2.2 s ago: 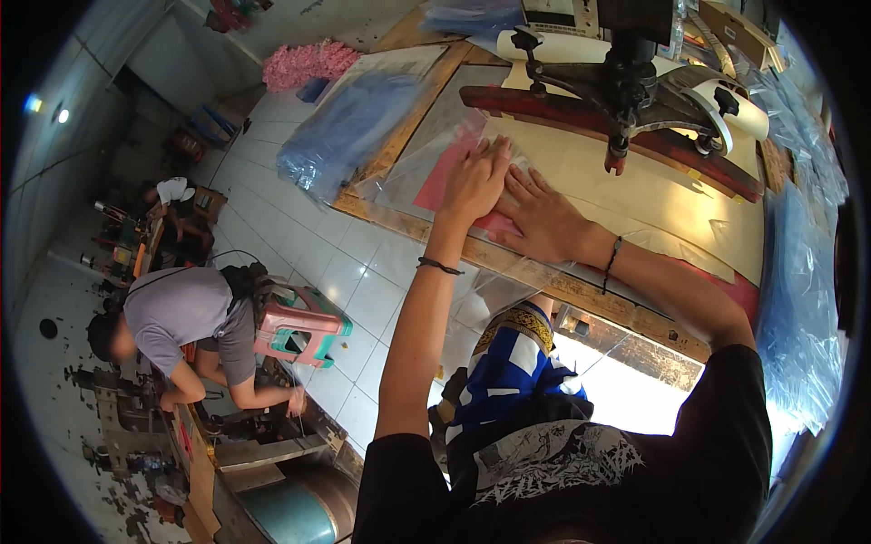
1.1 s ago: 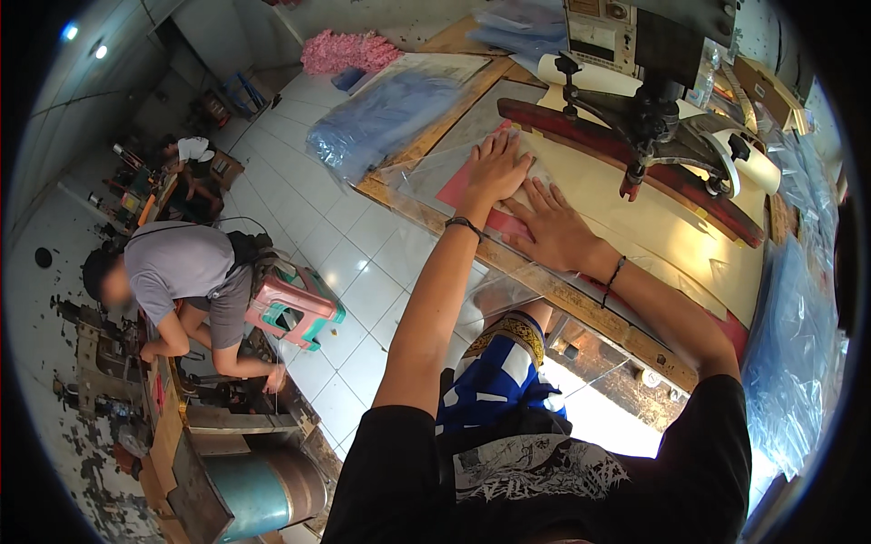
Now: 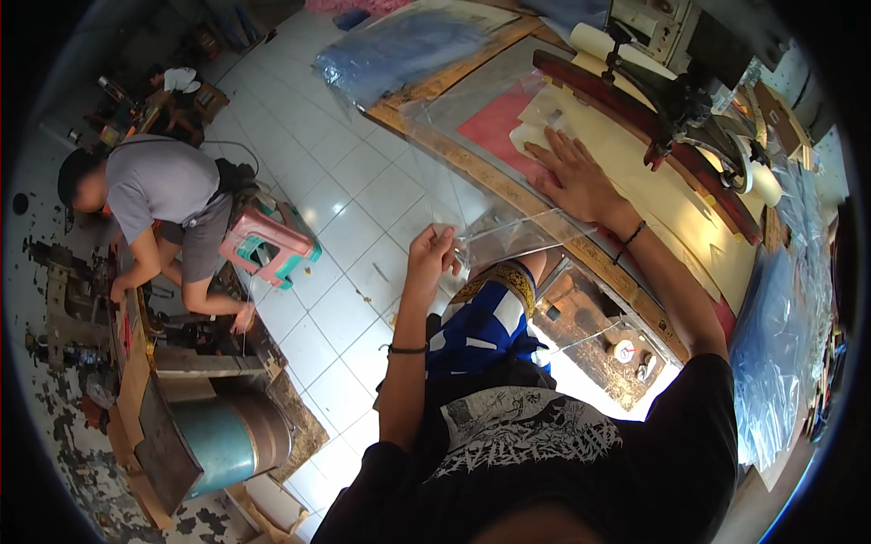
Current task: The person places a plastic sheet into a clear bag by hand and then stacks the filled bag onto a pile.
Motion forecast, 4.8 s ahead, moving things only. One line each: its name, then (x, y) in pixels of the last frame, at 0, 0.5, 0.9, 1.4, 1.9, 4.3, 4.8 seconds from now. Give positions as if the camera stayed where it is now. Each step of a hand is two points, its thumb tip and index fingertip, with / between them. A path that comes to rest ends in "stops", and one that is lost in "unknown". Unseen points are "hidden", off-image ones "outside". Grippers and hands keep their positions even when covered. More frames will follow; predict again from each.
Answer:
clear plastic bag: (493, 190) (503, 174) (493, 216) (558, 278) (751, 317) hidden hidden
left hand: (452, 227)/(459, 231) (467, 245)/(473, 241) (447, 248)/(452, 228) (486, 320)/(512, 291) (696, 301)/(707, 292) (793, 311)/(795, 312) (773, 370)/(779, 366)
right hand: (537, 177)/(537, 142) (565, 162)/(580, 128) (558, 195)/(571, 152) (653, 263)/(650, 239) unknown

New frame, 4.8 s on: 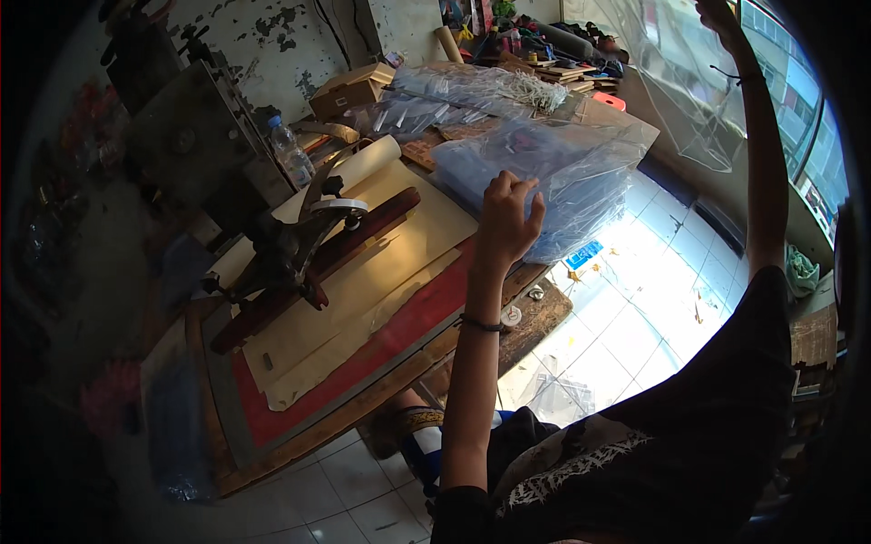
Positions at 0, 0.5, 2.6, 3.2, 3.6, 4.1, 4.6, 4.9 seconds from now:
clear plastic bag: (674, 75) (557, 163) (544, 162) (536, 168) (541, 172) (532, 178) stops
left hand: (538, 192)/(538, 182) (549, 211)/(541, 196) (520, 170)/(467, 155) (581, 212)/(560, 180) (581, 232)/(557, 195) (579, 252)/(545, 191) (475, 396)/(472, 384) (254, 450)/(245, 442)
right hand: outside (544, 129)/(550, 120) (576, 132)/(561, 126) (567, 147)/(573, 123) (602, 144)/(608, 129) (593, 148)/(600, 139) (621, 203)/(624, 191) (479, 282)/(470, 274)

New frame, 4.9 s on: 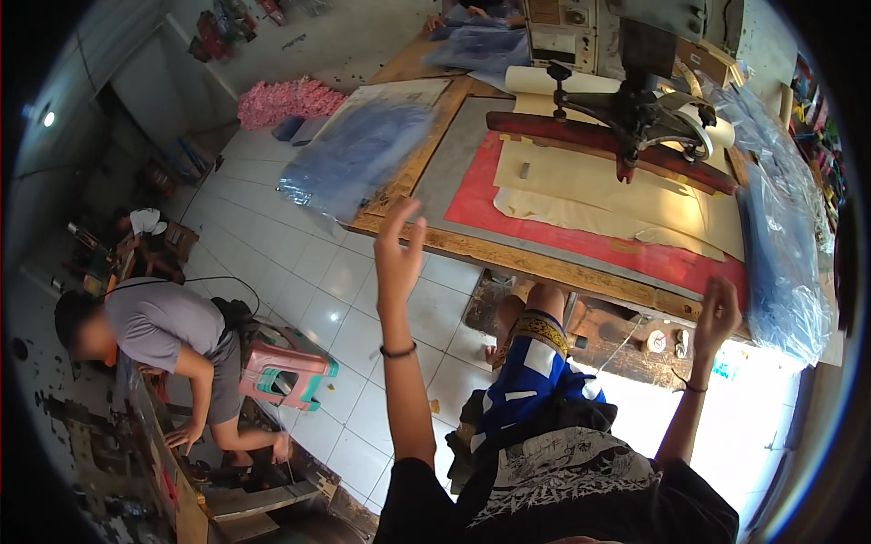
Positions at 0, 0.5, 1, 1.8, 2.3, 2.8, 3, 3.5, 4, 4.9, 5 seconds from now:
left hand: (425, 222)/(420, 209) (396, 233)/(396, 217) (394, 253)/(391, 230) (450, 191)/(438, 171) (470, 191)/(481, 140) (471, 186)/(473, 130) (468, 184)/(468, 127) (459, 183)/(463, 171) (448, 173)/(455, 167) (483, 165)/(494, 161) (483, 161)/(493, 161)
right hand: (711, 287)/(711, 276) (537, 286)/(534, 235) (448, 287)/(440, 280) (440, 286)/(441, 280) (445, 288)/(445, 284) (442, 285)/(447, 281) stops

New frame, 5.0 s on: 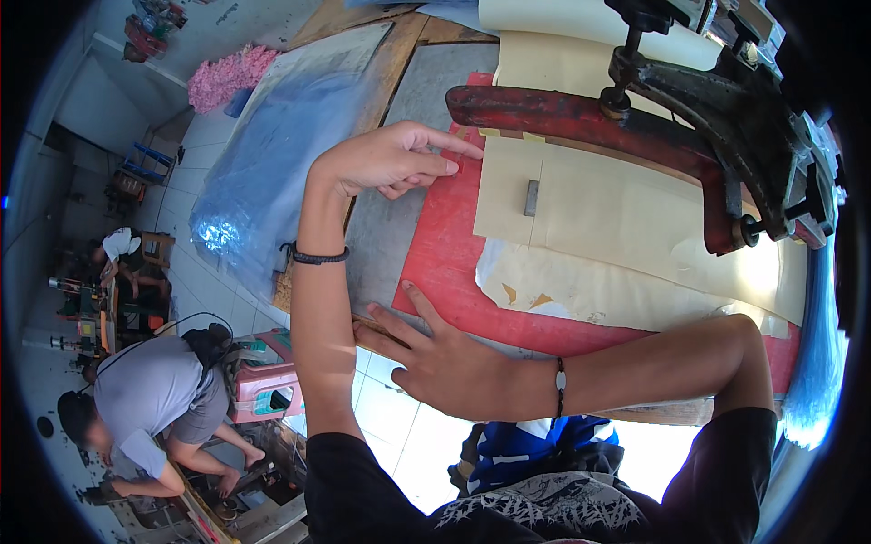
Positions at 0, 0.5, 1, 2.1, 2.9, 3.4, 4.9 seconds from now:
left hand: (459, 173)/(478, 161) (456, 160)/(473, 168) (462, 149)/(475, 165) (471, 134)/(471, 115) (488, 141)/(480, 137) (477, 137)/(472, 131) (446, 129)/(455, 97)

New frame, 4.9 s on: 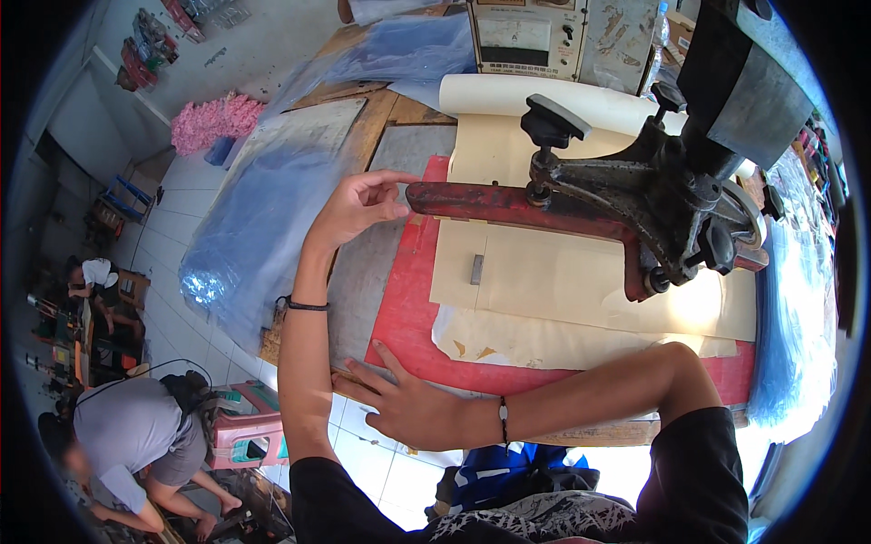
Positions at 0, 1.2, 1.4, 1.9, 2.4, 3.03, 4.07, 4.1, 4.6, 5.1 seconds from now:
left hand: (409, 211)/(417, 181) (390, 198)/(403, 164) (381, 191)/(395, 165) (386, 205)/(396, 173) (411, 225)/(419, 180) (419, 214)/(417, 195) stops

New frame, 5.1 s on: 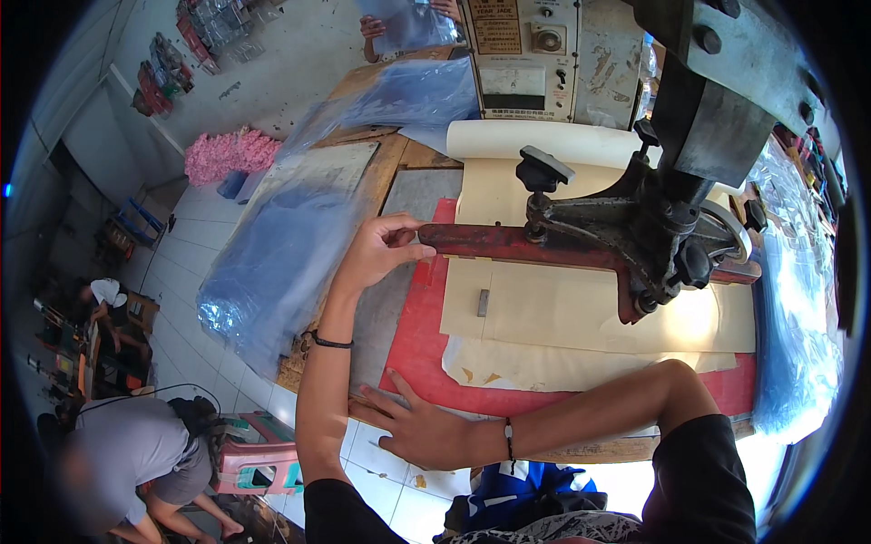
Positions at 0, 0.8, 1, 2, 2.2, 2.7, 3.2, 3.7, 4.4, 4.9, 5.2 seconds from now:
left hand: (433, 254)/(427, 239) (434, 251)/(426, 239) (435, 250)/(427, 240) (434, 251)/(426, 240) (432, 251)/(425, 239) (433, 250)/(427, 239) (428, 251)/(426, 237) (411, 259)/(417, 233) (414, 264)/(417, 237) (413, 261)/(418, 232) (407, 257)/(412, 232)

